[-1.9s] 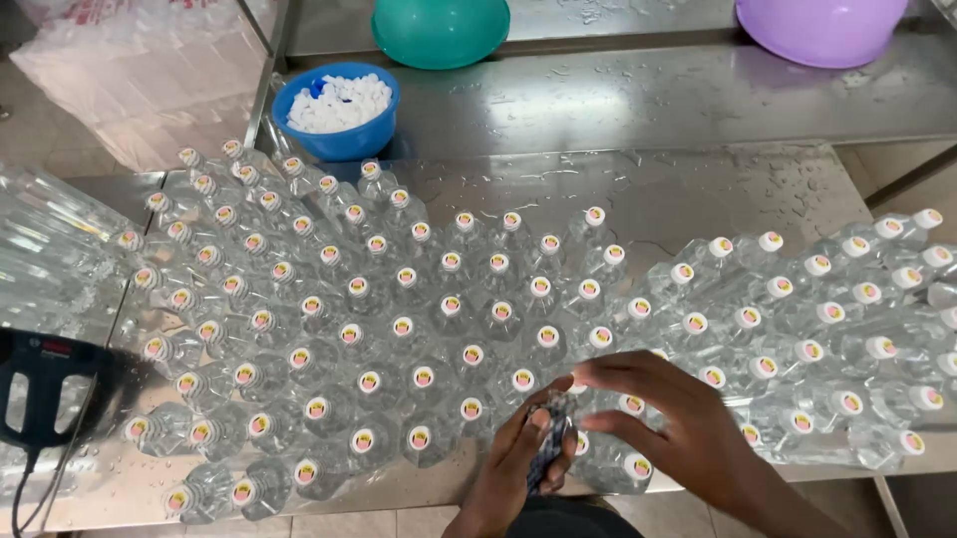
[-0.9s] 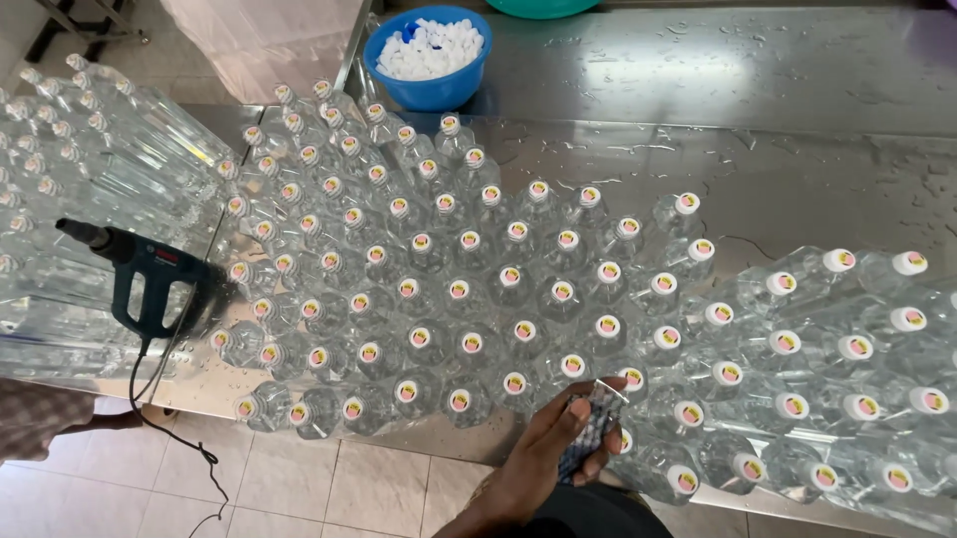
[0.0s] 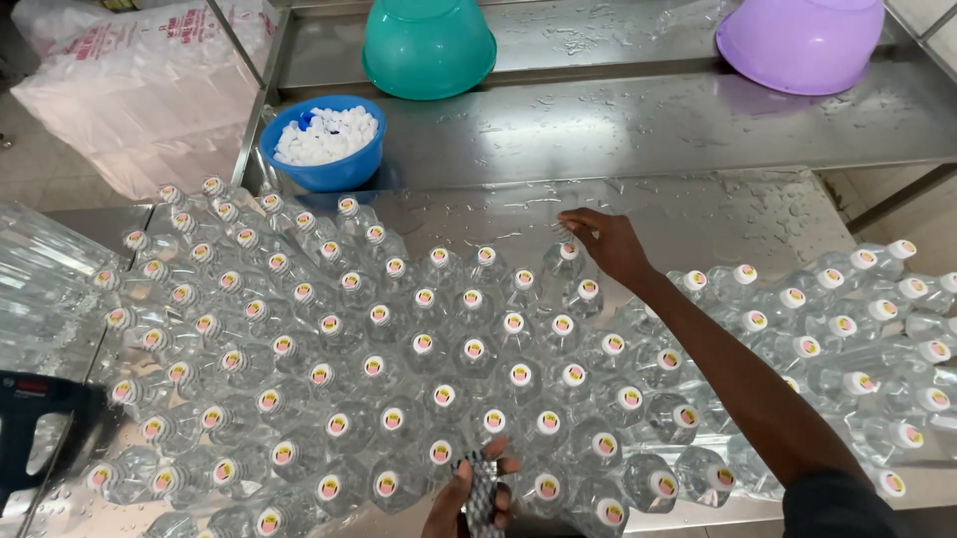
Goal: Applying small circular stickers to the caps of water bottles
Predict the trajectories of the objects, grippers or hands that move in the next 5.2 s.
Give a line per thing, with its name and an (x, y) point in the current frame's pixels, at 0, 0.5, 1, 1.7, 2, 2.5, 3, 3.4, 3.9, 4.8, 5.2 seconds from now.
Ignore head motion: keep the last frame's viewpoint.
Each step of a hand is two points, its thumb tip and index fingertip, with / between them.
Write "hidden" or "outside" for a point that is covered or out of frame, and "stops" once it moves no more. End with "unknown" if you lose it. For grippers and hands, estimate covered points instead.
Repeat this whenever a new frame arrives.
bundle of patterned plastic cap seals: (481, 493) (514, 493) (537, 495) (545, 520) outside (477, 528) (506, 507) (516, 499) (548, 510) (495, 523) (502, 520)
clear patterned cap seal: (564, 233) (567, 254) stops
clear patterned cap seal: hidden hidden hidden hidden (568, 405) (581, 285) (586, 291) stops
left hand: (460, 465)/(499, 447) (493, 451)/(533, 437) (509, 452)/(546, 434) (538, 477)/(572, 498) (513, 491)/(562, 485) (445, 481)/(494, 464) (468, 461)/(518, 456) (484, 461)/(527, 439) (531, 463)/(575, 471) (506, 523)/(507, 467) (508, 511)/(522, 467)
right hand: (569, 227)/(560, 219) (576, 262)/(575, 259) (580, 268)/(565, 237) (546, 490)/(530, 463) (579, 417)/(573, 396) (588, 280)/(575, 276) (588, 301)/(590, 297) (586, 323)/(581, 295) (550, 493)/(527, 464) (523, 328)/(508, 317) (522, 331)/(509, 313)

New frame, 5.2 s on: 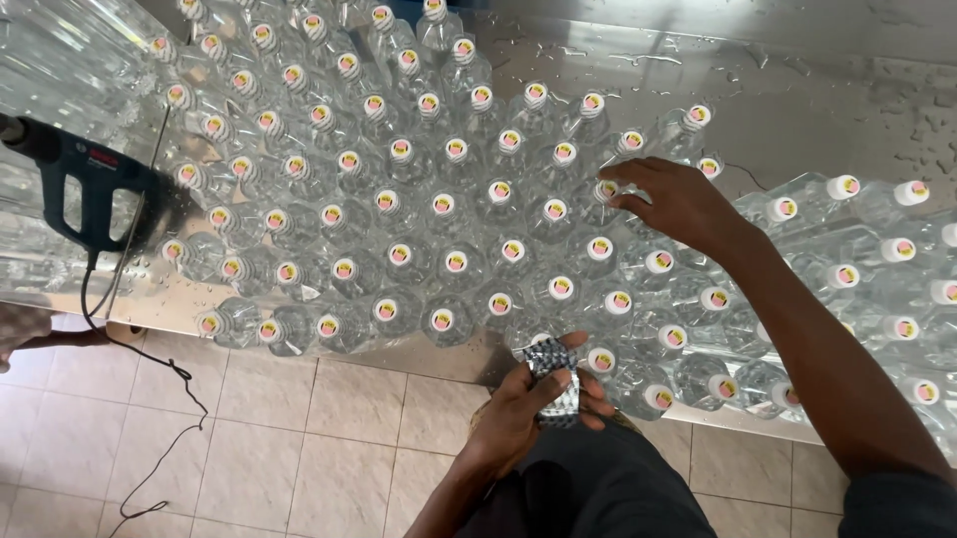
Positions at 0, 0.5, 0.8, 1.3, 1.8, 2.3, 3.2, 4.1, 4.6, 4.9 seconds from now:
bundle of patterned plastic cap seals: (555, 378) (559, 378) (575, 376) (570, 366) (549, 372) (565, 373) (584, 372) (547, 368) (551, 374) (558, 360)
clear patterned cap seal: hidden hidden hidden hidden hidden hidden (607, 353) (600, 244) stops
left hand: (566, 371)/(583, 336) (565, 359)/(588, 346) (571, 349)/(600, 357) (576, 354)/(594, 331) (562, 378)/(569, 328) (575, 374)/(583, 331) (580, 345)/(610, 360) (554, 378)/(565, 329) (556, 374)/(571, 334) (569, 361)/(589, 361)
right hand: (613, 200)/(602, 177) (607, 243)/(591, 207) (576, 380)/(560, 347) (661, 219)/(652, 208) (676, 217)/(664, 202) (666, 219)/(667, 210) (605, 342)/(597, 318) (611, 262)/(597, 251) (608, 266)/(584, 247) (583, 349)/(558, 321)

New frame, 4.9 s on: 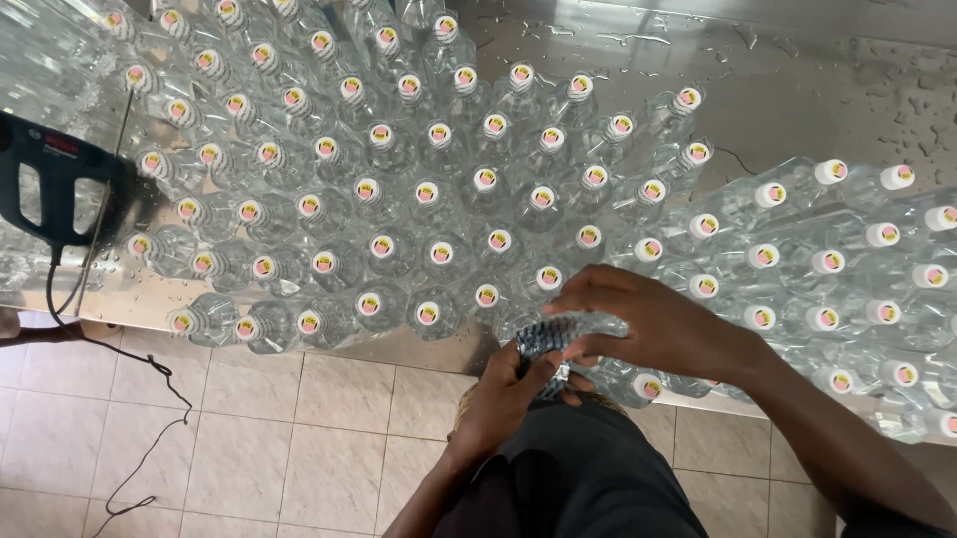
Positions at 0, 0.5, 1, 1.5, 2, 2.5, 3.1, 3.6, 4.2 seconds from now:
bundle of patterned plastic cap seals: (547, 353) (538, 352) (540, 355) (562, 358) (558, 369) (502, 364) (467, 376) (482, 381) (519, 386)
clear patterned cap seal: hidden hidden hidden hidden (584, 355) (560, 265) (548, 275) (605, 291) (605, 291)
left hand: (558, 354)/(578, 354) (547, 346)/(562, 322) (546, 361)/(560, 318) (570, 360)/(583, 327) (583, 371)/(589, 359) (515, 371)/(513, 348) (479, 378)/(477, 353) (493, 384)/(495, 357) (536, 389)/(537, 365)
right hand: (572, 342)/(546, 314) (654, 242)/(648, 230) (660, 271)/(649, 259) (648, 267)/(646, 249) (589, 356)/(577, 328) (570, 273)/(562, 254) (553, 300)/(548, 278) (543, 313)/(549, 290) (557, 385)/(548, 360)

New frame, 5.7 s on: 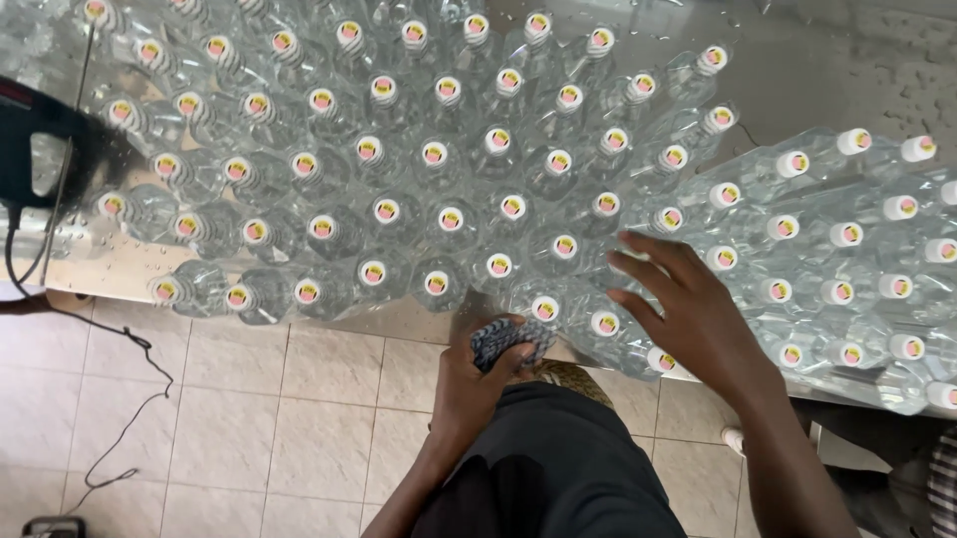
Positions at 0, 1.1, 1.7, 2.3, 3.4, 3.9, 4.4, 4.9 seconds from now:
bundle of patterned plastic cap seals: (508, 342) (449, 359) (446, 365) (464, 373) (538, 405) (527, 397) (527, 385) (511, 374)
clear patterned cap seal: hidden hidden hidden hidden (606, 366) (609, 318) (605, 328) hidden
left hand: (526, 345)/(522, 322) (479, 353)/(473, 344) (470, 364)/(468, 355) (478, 373)/(480, 347) (574, 401)/(572, 384) (558, 390)/(556, 377) (556, 383)/(557, 363) (539, 378)/(540, 357)
right hand: (613, 302)/(605, 263) (552, 300)/(548, 286) (550, 329)/(550, 324) (454, 307)/(426, 274) (616, 385)/(611, 352) (631, 328)/(605, 310) (621, 344)/(603, 325) (613, 343)/(595, 327)

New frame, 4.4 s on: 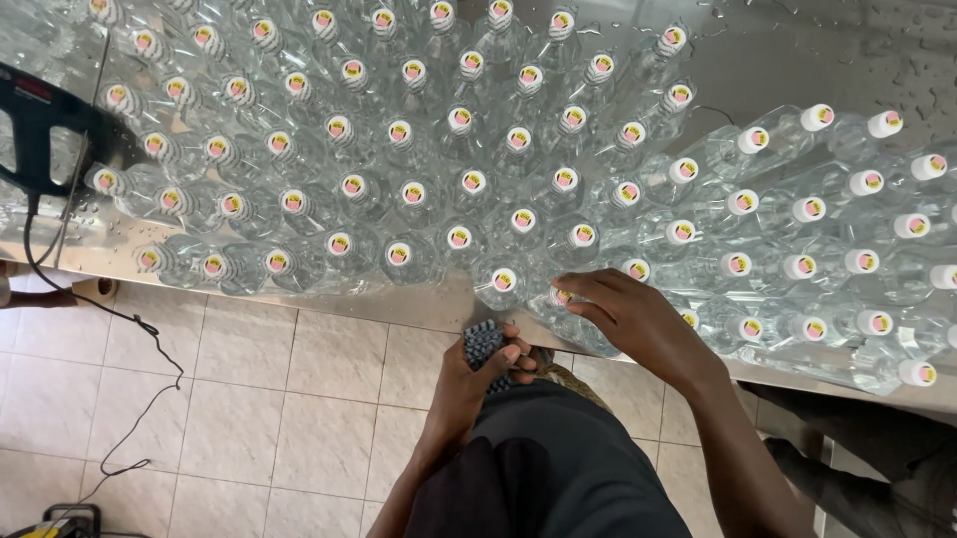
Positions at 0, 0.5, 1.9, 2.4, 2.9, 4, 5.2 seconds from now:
bundle of patterned plastic cap seals: (486, 351) (471, 341) hidden (552, 393) (620, 370) (625, 350) (544, 343)
clear patterned cap seal: hidden hidden hidden hidden hidden (665, 339) (674, 164)
right hand: (573, 308)/(558, 291) (568, 308)/(552, 294) (768, 65)/(791, 36) (855, 26)/(861, 20) (774, 308)/(755, 274) (666, 344)/(647, 326) (685, 179)/(674, 162)

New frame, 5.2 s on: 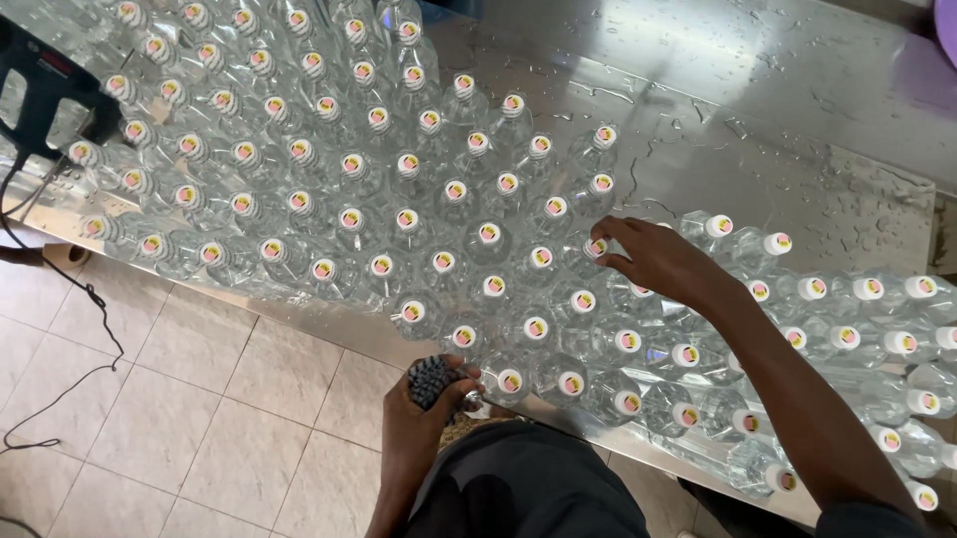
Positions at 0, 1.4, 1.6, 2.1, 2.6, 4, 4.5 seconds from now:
bundle of patterned plastic cap seals: (437, 381) (465, 429) (478, 461) (483, 461) (494, 411) (451, 400) (450, 403)
clear patterned cap seal: hidden (574, 266) (583, 289) (581, 303) (581, 305) hidden hidden
left hand: (470, 378)/(465, 362) (483, 440)/(493, 401) (495, 476)/(511, 437) (493, 482)/(518, 455) (517, 412)/(527, 426) (465, 407)/(469, 415) (466, 408)/(468, 419)
right hand: (601, 261)/(597, 244) (585, 287)/(579, 265) (595, 297)/(585, 284) (589, 319)/(586, 314) (578, 336)/(562, 288) (540, 350)/(541, 338) (539, 350)/(530, 329)

